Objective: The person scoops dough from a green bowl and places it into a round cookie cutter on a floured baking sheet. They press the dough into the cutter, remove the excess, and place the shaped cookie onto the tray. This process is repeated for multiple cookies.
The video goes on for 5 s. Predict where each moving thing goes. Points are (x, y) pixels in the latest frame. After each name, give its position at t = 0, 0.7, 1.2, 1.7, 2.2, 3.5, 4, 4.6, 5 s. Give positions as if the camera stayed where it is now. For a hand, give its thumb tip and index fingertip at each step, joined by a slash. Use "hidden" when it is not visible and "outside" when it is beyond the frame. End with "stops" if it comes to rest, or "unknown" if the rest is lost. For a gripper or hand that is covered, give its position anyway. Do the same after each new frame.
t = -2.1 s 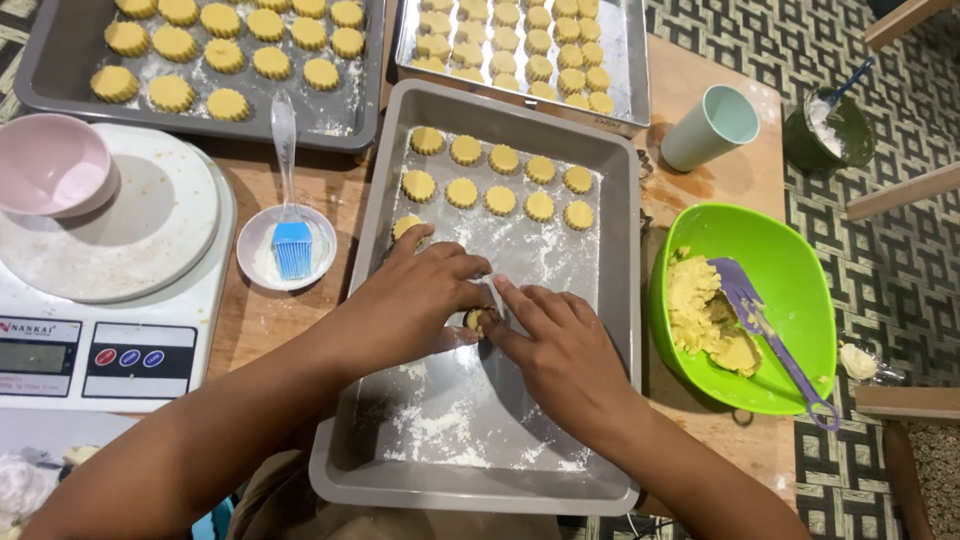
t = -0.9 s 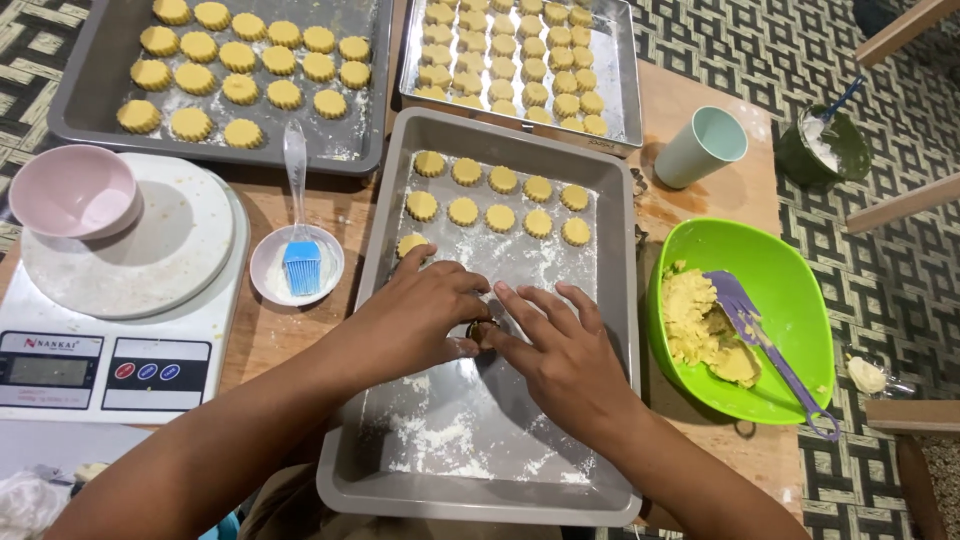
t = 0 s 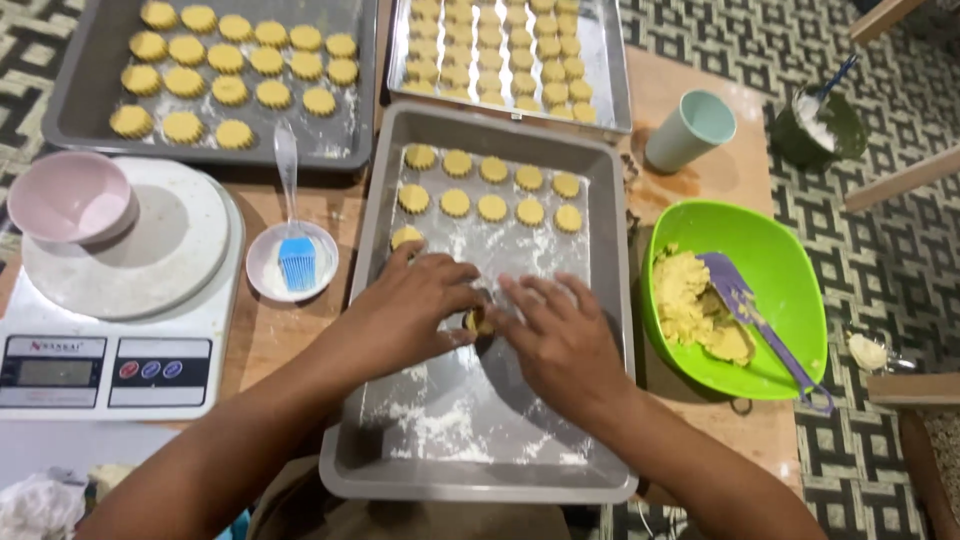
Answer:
right hand: (506, 325)/(493, 316) (505, 337)/(488, 332) (499, 335)/(486, 328) (513, 317)/(495, 310) (510, 326)/(486, 324) (521, 347)/(477, 319) (712, 255)/(705, 220) (716, 262)/(706, 274) (706, 252)/(703, 249)

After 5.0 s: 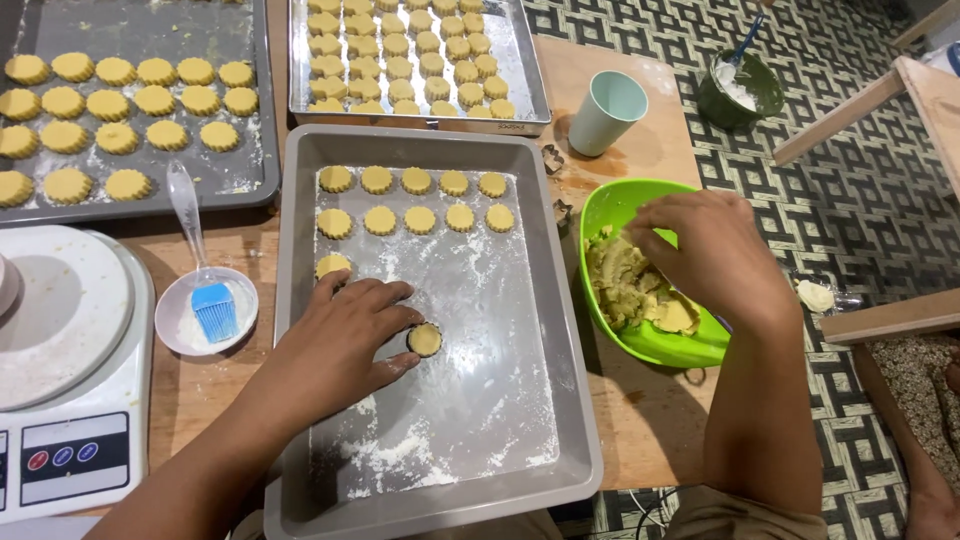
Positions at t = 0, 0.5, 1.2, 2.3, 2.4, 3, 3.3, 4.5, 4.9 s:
right hand: (630, 235)/(629, 231) (495, 354)/(426, 338) (480, 351)/(430, 332) (488, 360)/(420, 334) (480, 353)/(432, 342) (477, 363)/(420, 353) (487, 350)/(428, 337) (444, 356)/(431, 351) (446, 355)/(428, 352)

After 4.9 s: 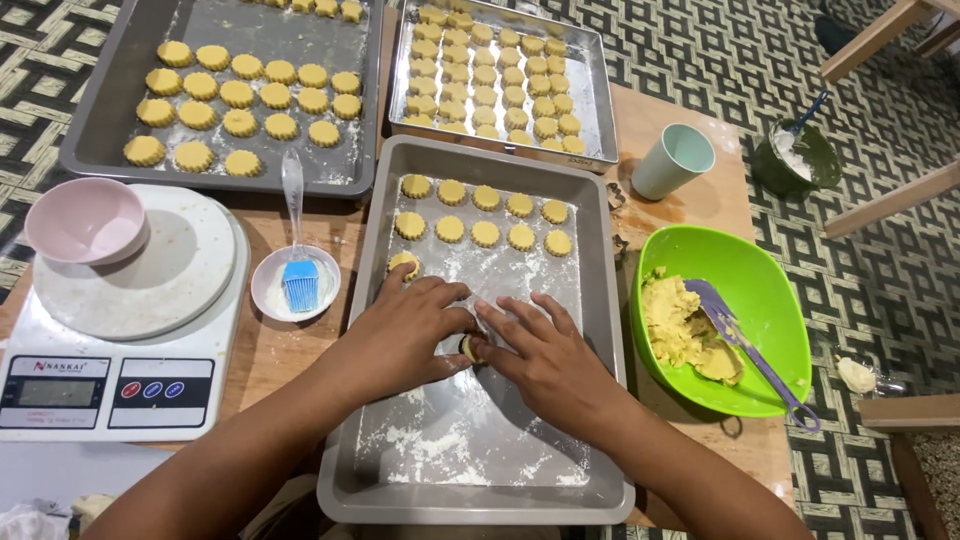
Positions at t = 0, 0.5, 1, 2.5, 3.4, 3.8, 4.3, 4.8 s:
right hand: (499, 357)/(483, 351) (502, 353)/(482, 351) (503, 352)/(485, 352) (493, 354)/(486, 351) (719, 281)/(724, 258) (720, 281)/(718, 271) (681, 297)/(686, 288) (706, 288)/(701, 294)

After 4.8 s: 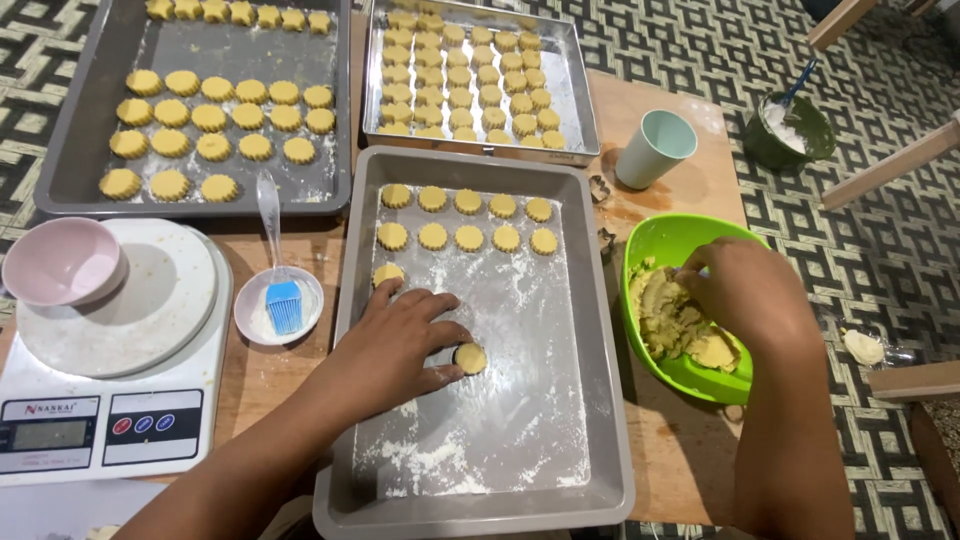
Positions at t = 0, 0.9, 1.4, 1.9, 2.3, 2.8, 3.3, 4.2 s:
right hand: (695, 276)/(692, 282) (689, 271)/(713, 277) (699, 264)/(728, 300) (702, 255)/(745, 295) (694, 252)/(740, 293) (712, 255)/(707, 260) (644, 270)/(625, 260) (479, 368)/(472, 370)

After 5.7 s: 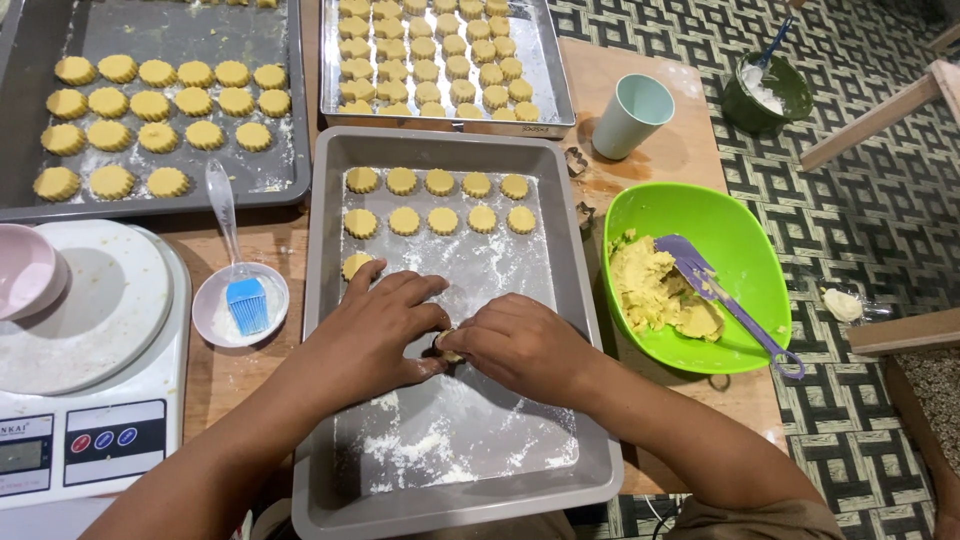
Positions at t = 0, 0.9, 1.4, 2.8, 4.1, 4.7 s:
right hand: (456, 348)/(452, 345) (463, 342)/(450, 341) (478, 332)/(466, 333) (485, 330)/(458, 323) (476, 333)/(458, 328) (478, 337)/(452, 329)

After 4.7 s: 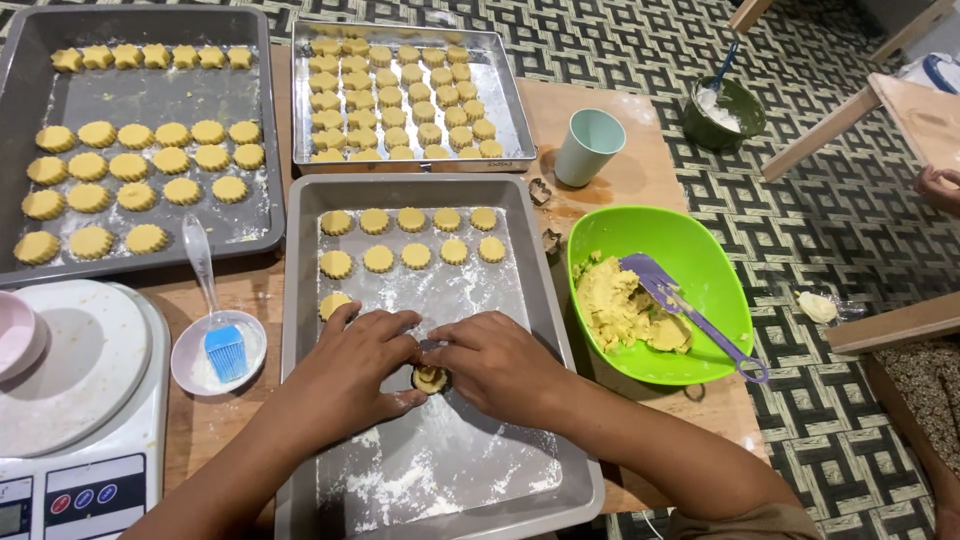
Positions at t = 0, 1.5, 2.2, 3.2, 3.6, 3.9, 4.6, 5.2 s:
right hand: (454, 366)/(427, 360) (446, 369)/(432, 366) (449, 364)/(434, 359) (434, 374)/(429, 374) (454, 351)/(432, 364) (443, 384)/(432, 387) (442, 383)/(429, 382) (444, 363)/(434, 367)

